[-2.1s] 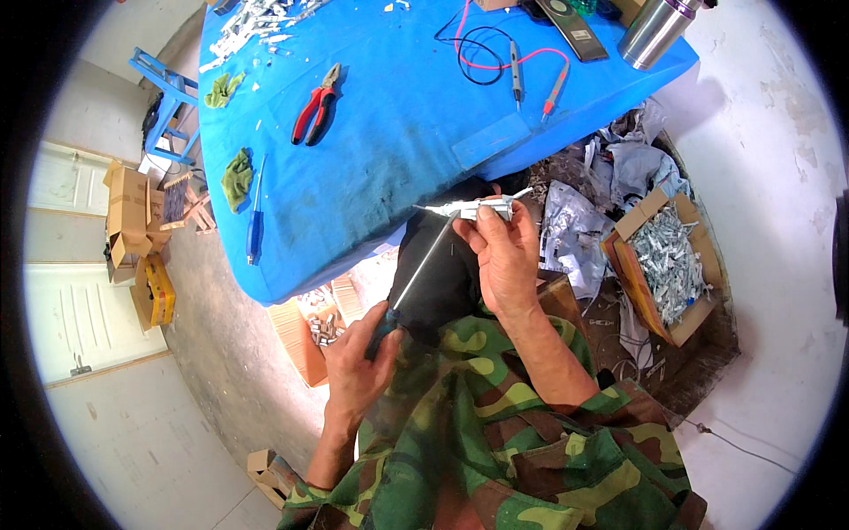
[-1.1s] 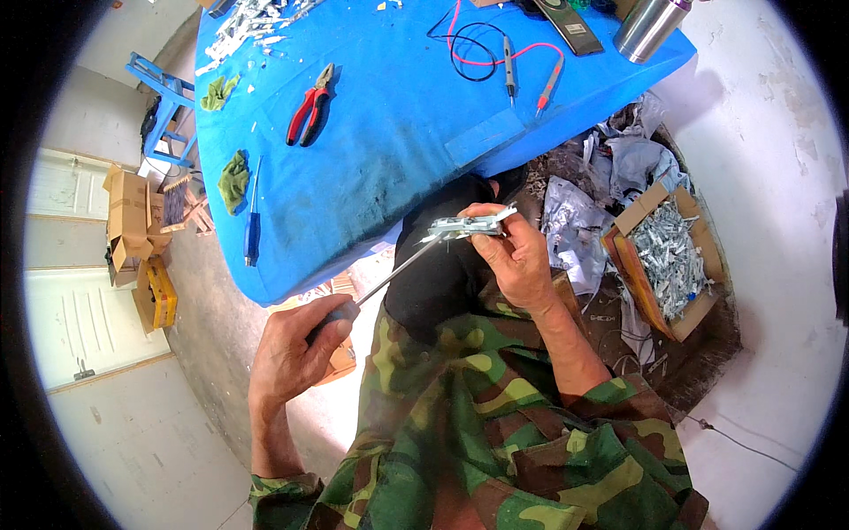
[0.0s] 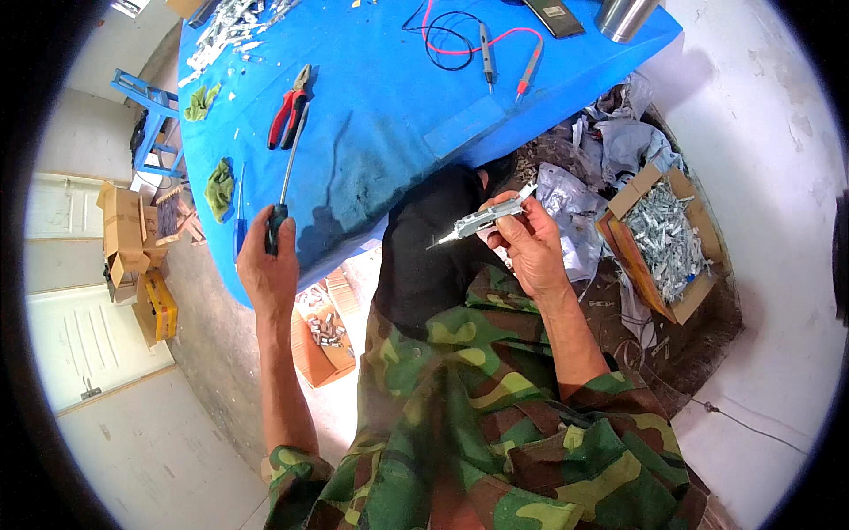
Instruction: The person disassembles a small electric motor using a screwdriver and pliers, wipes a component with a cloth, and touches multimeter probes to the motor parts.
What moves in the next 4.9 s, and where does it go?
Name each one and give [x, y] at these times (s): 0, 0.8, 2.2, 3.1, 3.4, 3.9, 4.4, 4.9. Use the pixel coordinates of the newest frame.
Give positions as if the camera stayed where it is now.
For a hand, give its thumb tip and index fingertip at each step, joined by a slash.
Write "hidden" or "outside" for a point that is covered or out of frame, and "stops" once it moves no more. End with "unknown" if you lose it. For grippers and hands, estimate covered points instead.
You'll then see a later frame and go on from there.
long screwdriver with dark green handle: [285, 183] [298, 166] stops
small electric motor assembly with white plastic frame: [486, 219] [514, 229] [486, 237] [510, 233] [523, 227] [550, 221] [513, 236] [489, 250]
long white plastic housing piece: hidden hidden hidden [346, 226] [308, 203] hidden hidden hidden
left hand: [287, 223]/[274, 210] [434, 236]/[426, 232] [486, 229]/[486, 221] [324, 216]/[335, 206] [285, 198]/[295, 189] [513, 185]/[507, 170] [495, 243]/[499, 225] [473, 254]/[479, 244]
right hand: [503, 215]/[497, 200] [527, 219]/[518, 206] [474, 258]/[489, 234] [511, 243]/[501, 212] [514, 243]/[512, 212] [541, 237]/[540, 208] [515, 253]/[499, 228] [490, 265]/[481, 240]

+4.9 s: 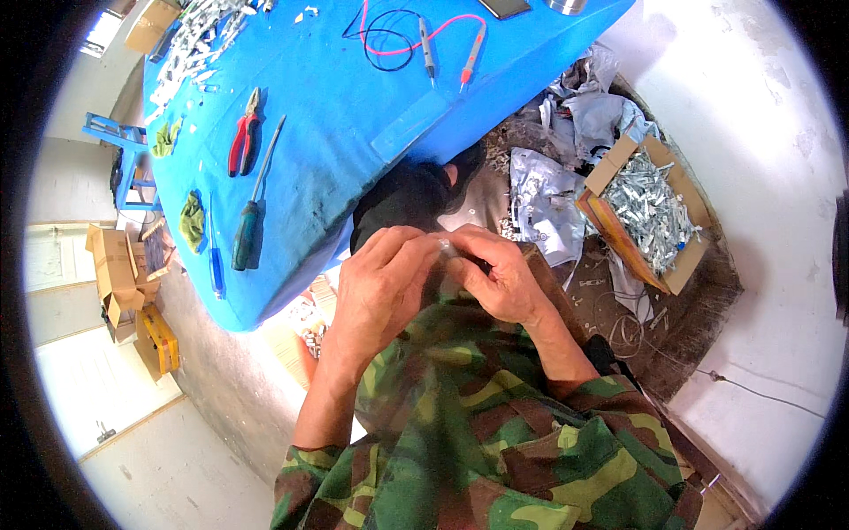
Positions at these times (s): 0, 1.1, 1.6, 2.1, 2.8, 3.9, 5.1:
small electric motor assembly with white plastic frame: [447, 249] [438, 254] [469, 237] [467, 240] [465, 249] [482, 232] [492, 216]
left hand: [430, 256]/[434, 245] [418, 254]/[421, 249] [357, 221]/[361, 224] [424, 243]/[429, 225] [441, 248]/[444, 247] [451, 243]/[452, 220] [454, 253]/[447, 249]
right hand: [451, 264]/[439, 240] [444, 269]/[432, 244] [470, 254]/[460, 228] [472, 257]/[461, 221] [470, 259]/[464, 236] [486, 243]/[474, 221] [490, 227]/[486, 204]

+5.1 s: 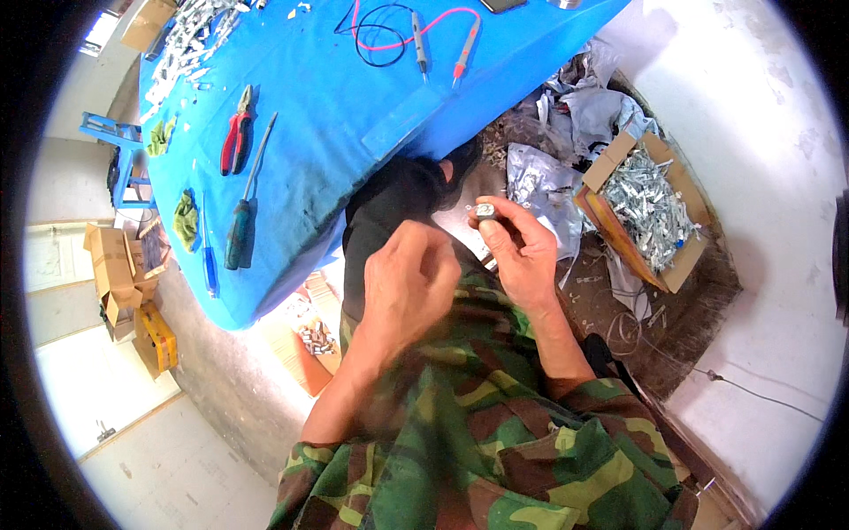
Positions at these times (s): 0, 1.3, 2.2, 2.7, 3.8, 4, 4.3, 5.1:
small electric motor assembly with white plastic frame: [486, 213] [482, 230] [457, 241] [437, 259] [417, 263] [415, 260] [414, 250] [421, 235]
left hand: [445, 252]/[439, 248] [471, 262]/[459, 233] [439, 263]/[435, 236] [426, 276]/[410, 265] [400, 282]/[384, 284] [400, 276]/[384, 282] [402, 265]/[390, 268] [411, 254]/[405, 243]
right hand: [483, 225]/[479, 202] [486, 229]/[488, 209] [473, 227]/[465, 216] [448, 253]/[441, 244] [422, 275]/[429, 251] [418, 270]/[425, 248] [414, 260]/[426, 239] [419, 242]/[431, 227]

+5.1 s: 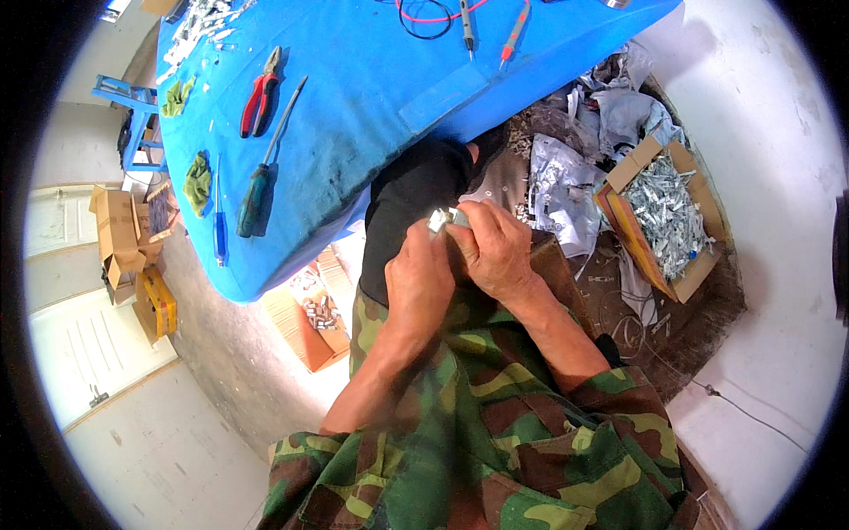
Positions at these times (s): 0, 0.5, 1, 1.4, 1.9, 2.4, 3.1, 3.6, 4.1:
small electric motor assembly with white plastic frame: [451, 217] [440, 229] [436, 222] [445, 211] [455, 212] [448, 224] [445, 237] [462, 220] [502, 198]
short white plastic frame fragment: hidden hidden hidden [435, 239] [398, 217] [411, 218] [404, 229] [366, 207] [266, 168]
left hand: [438, 236]/[432, 224] [425, 243]/[421, 231] [423, 241]/[418, 232] [443, 245]/[441, 244] [408, 222]/[410, 216] [424, 222]/[426, 222] [423, 236]/[419, 229] [374, 210]/[392, 205] [250, 152]/[275, 137]
right hand: [449, 224]/[463, 210] [441, 238]/[445, 218] [434, 236]/[444, 226] [440, 224]/[447, 210] [451, 224]/[451, 206] [450, 230]/[443, 206] [455, 234]/[443, 209] [460, 228]/[463, 203] [495, 205]/[488, 199]

